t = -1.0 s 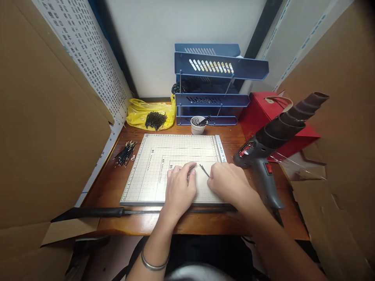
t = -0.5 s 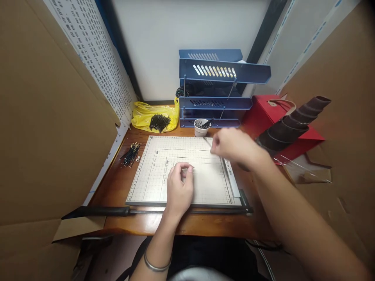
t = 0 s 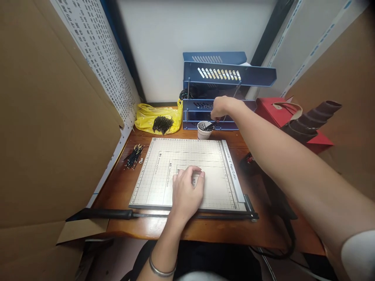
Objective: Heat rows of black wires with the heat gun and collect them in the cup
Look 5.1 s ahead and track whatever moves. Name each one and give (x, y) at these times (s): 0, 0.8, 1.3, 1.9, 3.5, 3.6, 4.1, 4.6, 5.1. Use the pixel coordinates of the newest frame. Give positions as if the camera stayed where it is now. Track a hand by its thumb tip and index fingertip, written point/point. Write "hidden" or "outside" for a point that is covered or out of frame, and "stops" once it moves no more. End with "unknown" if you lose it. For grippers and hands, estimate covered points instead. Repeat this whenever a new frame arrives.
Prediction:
white paper cup: (204, 130) (204, 130) (203, 131) (192, 154) (197, 158) (200, 156) (200, 160) (206, 127) (201, 128)
left hand: (202, 173)/(202, 174) (204, 174)/(204, 175) (204, 174)/(204, 175) (178, 141)/(193, 139) unknown
right hand: (216, 121)/(217, 118) (206, 122)/(210, 110) (199, 133)/(202, 123) (193, 160)/(182, 142) (187, 155)/(185, 136) (203, 153)/(195, 132) (208, 150)/(204, 134) (213, 126)/(211, 132) (202, 124)/(203, 129)

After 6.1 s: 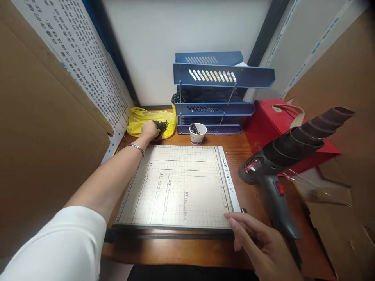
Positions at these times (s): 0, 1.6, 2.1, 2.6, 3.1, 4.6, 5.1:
large bunch of black wires: hidden (151, 124) (147, 115) (194, 150) (211, 187) (217, 193) (220, 194)

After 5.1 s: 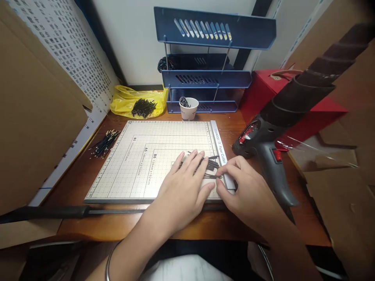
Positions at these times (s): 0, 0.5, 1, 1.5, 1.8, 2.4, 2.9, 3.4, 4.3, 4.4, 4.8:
left hand: (214, 183)/(209, 158) (213, 182)/(207, 161) (213, 184)/(207, 163) (215, 189)/(209, 166) (220, 190)/(214, 168) (219, 190)/(212, 167) (226, 194)/(215, 169) (225, 191)/(214, 166) (223, 185)/(212, 164) (223, 186)/(211, 163) (223, 184)/(211, 160)
right hand: (221, 179)/(218, 177) (220, 175)/(216, 176) (223, 168)/(219, 163) (221, 170)/(216, 171) (221, 172)/(216, 173) (227, 175)/(220, 177) (227, 176)/(223, 181) (224, 172)/(223, 175) (222, 166)/(218, 169) (222, 165)/(219, 169) (227, 162)/(226, 166)

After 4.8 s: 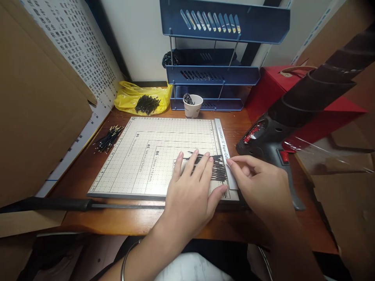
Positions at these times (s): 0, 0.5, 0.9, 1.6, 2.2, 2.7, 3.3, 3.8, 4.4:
large bunch of black wires: (210, 165) (211, 165) (214, 166) (216, 166) stops
left hand: (225, 184)/(214, 159) (229, 183)/(217, 159) (227, 179)/(213, 157) (228, 177)/(215, 155) (226, 178)/(215, 154) (228, 179)/(217, 157) (225, 174)/(217, 153) (230, 178)/(219, 154) (234, 180)/(218, 150)
right hand: (231, 162)/(229, 166) (229, 164)/(226, 165) (228, 165)/(226, 165) (239, 160)/(228, 151) (243, 175)/(227, 152) (240, 165)/(228, 154) (238, 164)/(227, 157) (237, 168)/(225, 157) (234, 162)/(222, 160)

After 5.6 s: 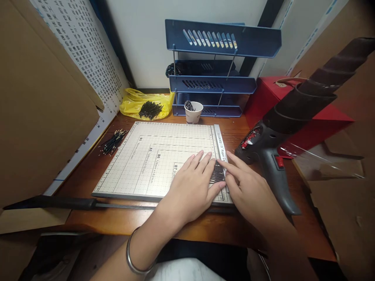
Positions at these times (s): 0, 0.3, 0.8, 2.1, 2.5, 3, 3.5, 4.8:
large bunch of black wires: (216, 172) (216, 171) (213, 172) (218, 173) (221, 175) (208, 171) (207, 170) (211, 172)
left hand: (225, 183)/(216, 159) (221, 180)/(216, 158) (220, 184)/(211, 160) (225, 190)/(216, 164) (228, 191)/(221, 162) (222, 211)/(216, 179) (227, 213)/(219, 180) (218, 203)/(213, 174)
right hand: (230, 173)/(216, 161) (227, 171)/(215, 161) (226, 173)/(216, 164) (233, 170)/(222, 163) (237, 169)/(226, 156) (225, 185)/(226, 152) (228, 179)/(224, 153) (229, 175)/(228, 152)

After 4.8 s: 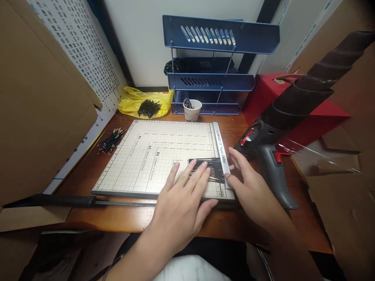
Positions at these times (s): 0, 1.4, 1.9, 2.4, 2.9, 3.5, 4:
large bunch of black wires: (210, 169) (212, 171) (212, 171) (215, 171) (215, 170) (219, 170) (206, 165)
left hand: (217, 199)/(212, 171) (221, 185)/(210, 159) (223, 188)/(210, 160) (233, 200)/(210, 161) (218, 185)/(211, 159) (222, 180)/(216, 157) (227, 198)/(219, 169)
right hand: (228, 172)/(227, 149) (215, 157)/(214, 135) (212, 159)/(215, 130) (214, 161)/(216, 128) (214, 156)/(217, 130) (216, 155)/(217, 131) unknown

